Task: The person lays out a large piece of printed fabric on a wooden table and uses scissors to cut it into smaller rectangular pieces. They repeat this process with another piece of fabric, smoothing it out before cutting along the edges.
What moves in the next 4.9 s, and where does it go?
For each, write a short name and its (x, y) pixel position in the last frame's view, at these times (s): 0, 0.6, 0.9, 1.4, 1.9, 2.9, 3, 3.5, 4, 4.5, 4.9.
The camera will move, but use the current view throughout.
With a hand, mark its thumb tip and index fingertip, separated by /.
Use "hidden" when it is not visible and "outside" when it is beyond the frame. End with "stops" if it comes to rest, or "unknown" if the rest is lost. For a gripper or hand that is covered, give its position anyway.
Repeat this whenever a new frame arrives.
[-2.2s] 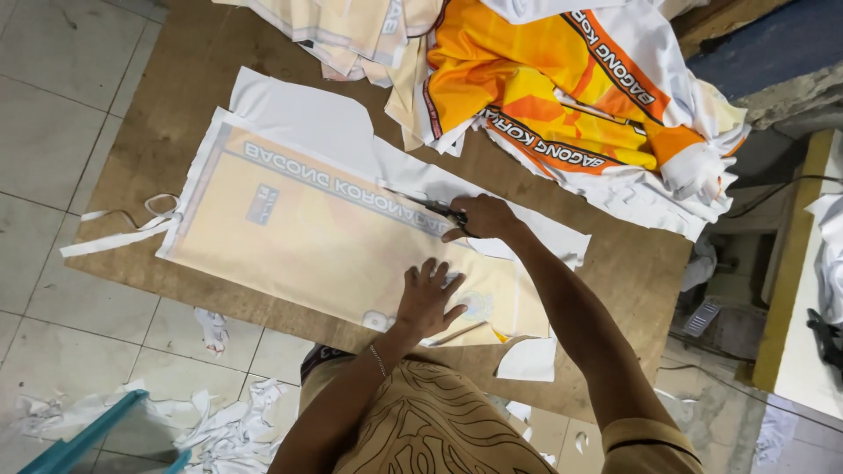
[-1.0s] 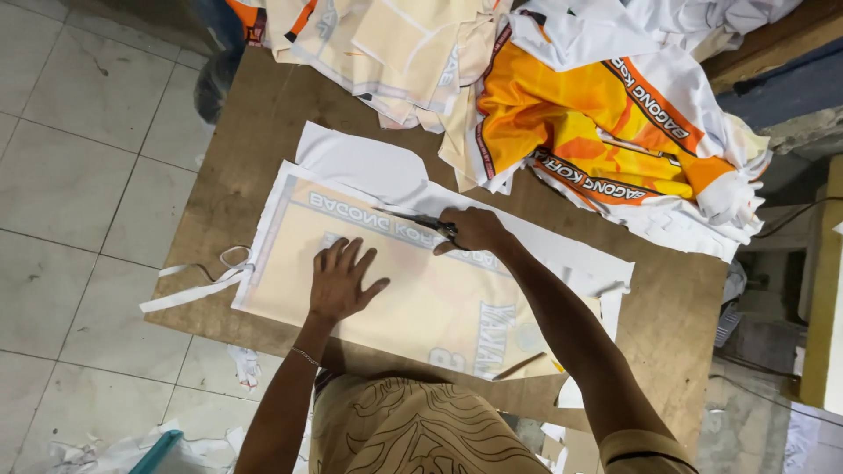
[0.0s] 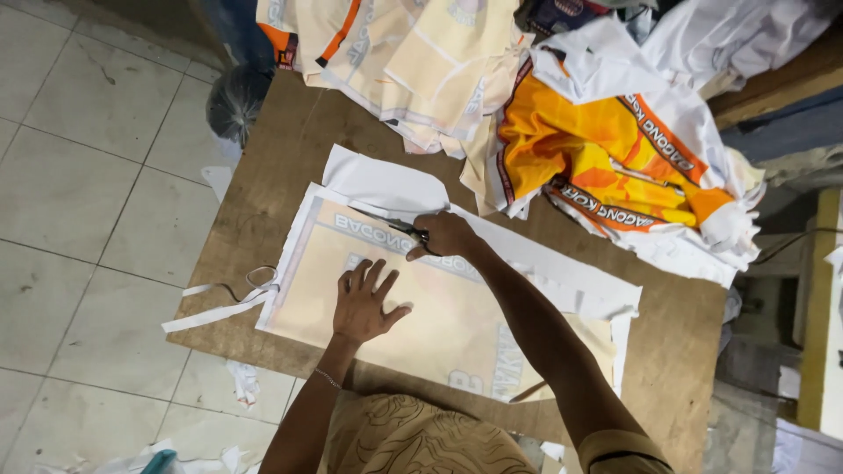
black-handled scissors: (402, 228) (361, 212) (361, 204) (586, 348) outside (539, 427) (508, 439) (375, 424) (367, 409) (369, 387) (369, 374)
cream inside-out jersey panel: (415, 303) (415, 299) (416, 302) (433, 307) (447, 312) (506, 334) (504, 339) (495, 329) (489, 328) stops
wide white fabric offcut: (481, 230) (481, 230) (481, 230) (619, 305) hidden hidden hidden hidden hidden hidden hidden
left hand: (410, 308)/(397, 272) (411, 307)/(396, 271) (410, 306)/(396, 270) (412, 302)/(402, 268) (536, 369)/(513, 321) (390, 408)/(390, 367) (379, 411)/(381, 369) (369, 366)/(357, 360) (366, 375)/(357, 362) (363, 375)/(351, 361) (362, 377)/(349, 362)
right hand: (405, 259)/(416, 233) (361, 245)/(376, 218) (371, 233)/(380, 212) (606, 342)/(620, 337) outside (520, 461)/(523, 445) (480, 464)/(487, 454) (363, 452)/(360, 443) (353, 441)/(356, 435) (355, 413)/(359, 418) (358, 391)/(359, 399)

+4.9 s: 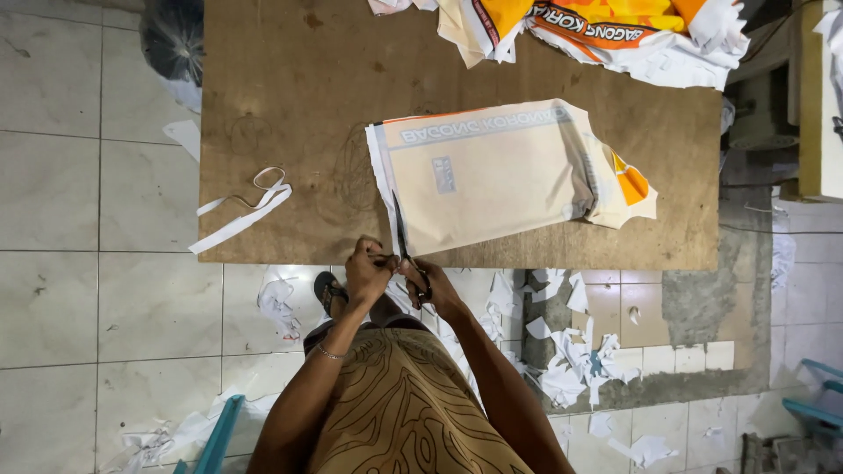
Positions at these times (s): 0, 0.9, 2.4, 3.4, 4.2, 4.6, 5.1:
black-handled scissors: (403, 246) (401, 208) (408, 194) (737, 253) (652, 216) (634, 215) (642, 226)
cream inside-out jersey panel: (503, 175) (507, 171) (523, 180) (605, 180) (484, 31) outside outside
orange PABLO 24 jersey panel: (599, 22) (599, 22) (599, 22) (599, 22) (599, 22) (599, 22) outside
narrow white hem strip: (382, 187) (383, 190) (325, 169) hidden hidden hidden hidden
left hand: (396, 258)/(379, 249) (390, 257)/(374, 250) (276, 230)/(271, 202) (606, 170)/(619, 151) outside outside outside
right hand: (398, 260)/(400, 273) (402, 223)/(403, 245) (390, 194)/(400, 208) (671, 260)/(664, 272) (604, 229)/(596, 239) (586, 234)/(581, 246) (598, 244)/(600, 249)

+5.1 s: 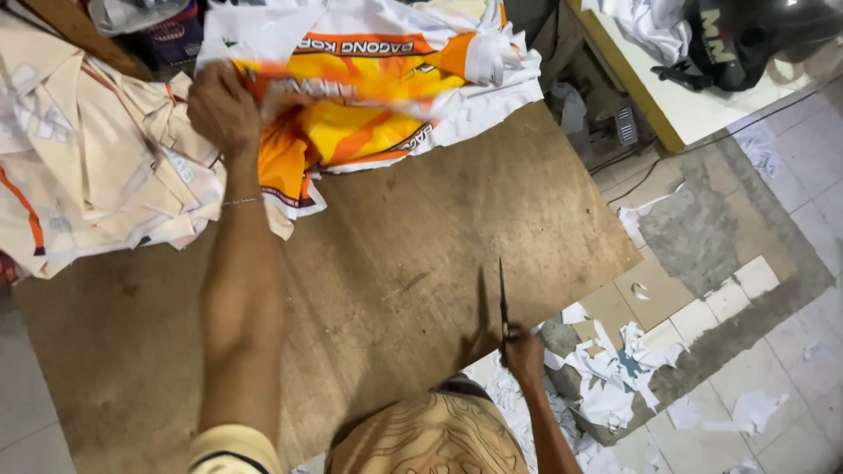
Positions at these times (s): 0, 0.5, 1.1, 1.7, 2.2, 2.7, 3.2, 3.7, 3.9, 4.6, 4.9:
black-handled scissors: (504, 316) (566, 217) (567, 232) stops
orange PABLO 24 jersey panel: (362, 108) (398, 230) (403, 266) (408, 350) (298, 122) (358, 230) (358, 230) (358, 230) (358, 230) (358, 230) (374, 234)
left hand: (231, 86)/(237, 93) (268, 373)/(277, 388) (300, 445)/(282, 441) (107, 301)/(89, 301) unknown
right hand: (494, 332)/(503, 330) (561, 247)/(560, 241) (516, 209)/(517, 210) (535, 143)/(532, 149) (545, 67)/(554, 85) (608, 258)/(601, 249) (394, 212)/(397, 213) (380, 225)/(378, 219) (317, 287)/(316, 297) (467, 271)/(467, 246) (516, 285)/(513, 259)

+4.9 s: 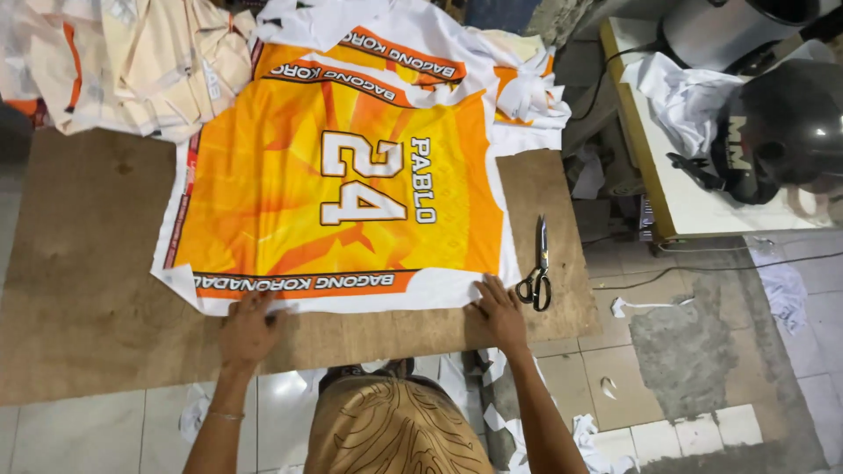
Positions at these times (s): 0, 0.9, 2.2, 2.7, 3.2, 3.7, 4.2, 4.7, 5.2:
orange PABLO 24 jersey panel: (340, 187) (309, 300) (313, 226) (273, 134) (296, 208) (287, 267) (299, 265) (300, 264) (299, 246)
left hand: (278, 309)/(263, 287) (135, 398)/(108, 386) (175, 256)/(168, 255) (87, 162)/(65, 150) (311, 260)/(293, 230) (194, 297)/(152, 285) (296, 230)/(288, 207) (247, 257)/(242, 247) (207, 233)/(203, 225)
right hand: (469, 305)/(475, 280) (528, 343)/(543, 337) (463, 241)/(468, 239) (492, 152)/(482, 145) (370, 267)/(378, 233) (402, 252)/(423, 224) (380, 221)/(386, 203) (418, 219)/(419, 213) (409, 184)/(408, 179)

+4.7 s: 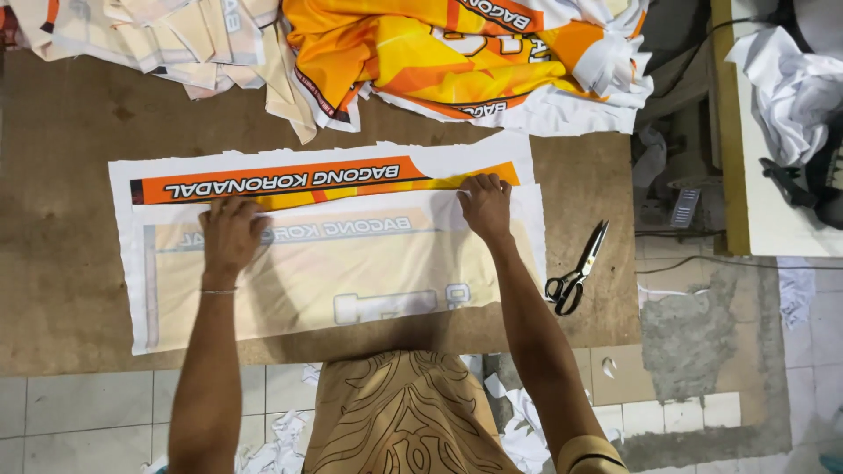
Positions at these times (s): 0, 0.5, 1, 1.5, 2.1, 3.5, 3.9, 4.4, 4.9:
orange PABLO 24 jersey panel: (336, 250) (336, 236) (333, 233) (311, 229) (268, 239) (315, 230) (367, 226) (365, 227) (351, 229)
left hand: (267, 221)/(261, 210) (221, 188)/(216, 178) (218, 171)/(208, 161) (296, 218)/(276, 179) (419, 291)/(420, 249) (359, 263)/(346, 227) (194, 237)/(176, 227) (175, 159)/(169, 153) (184, 171)/(164, 146)
right hand: (459, 194)/(462, 188) (454, 153)/(453, 147) (450, 136)/(447, 133) (398, 214)/(410, 188) (455, 175)/(460, 170) (511, 209)/(522, 201) (468, 215)/(488, 195) (359, 257)/(380, 234) (363, 268)/(389, 241)

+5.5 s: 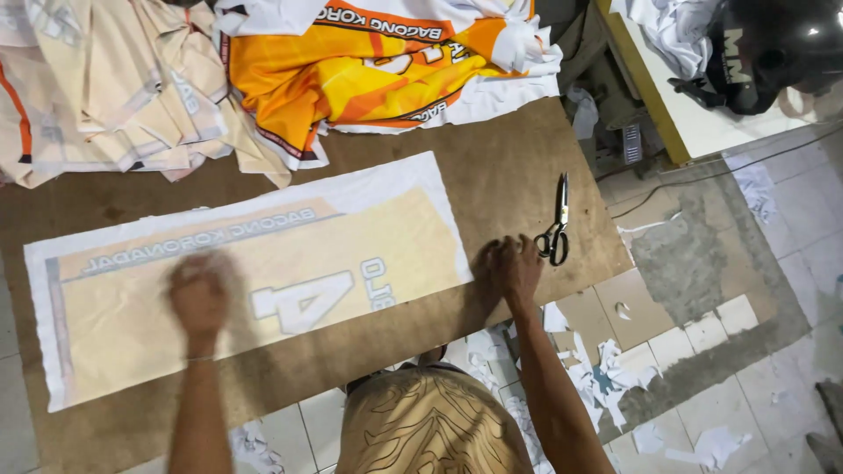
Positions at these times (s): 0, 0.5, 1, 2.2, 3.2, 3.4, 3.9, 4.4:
black-handled scissors: (558, 224) (558, 221) (562, 224) (473, 313) (463, 300) (459, 296) (455, 284) (455, 280)
orange PABLO 24 jersey panel: (257, 276) (271, 269) stops
left hand: (216, 273)/(203, 259) (450, 214)/(436, 212) (430, 220)/(427, 213) (440, 279)/(430, 244) (437, 277)/(426, 242) stops
right hand: (493, 251)/(504, 238) (543, 242)/(554, 226) (542, 245)/(558, 229) (463, 337)/(475, 332) (444, 320)/(455, 322) (443, 318)/(450, 315) (437, 300)/(444, 303) (440, 297)/(444, 298)

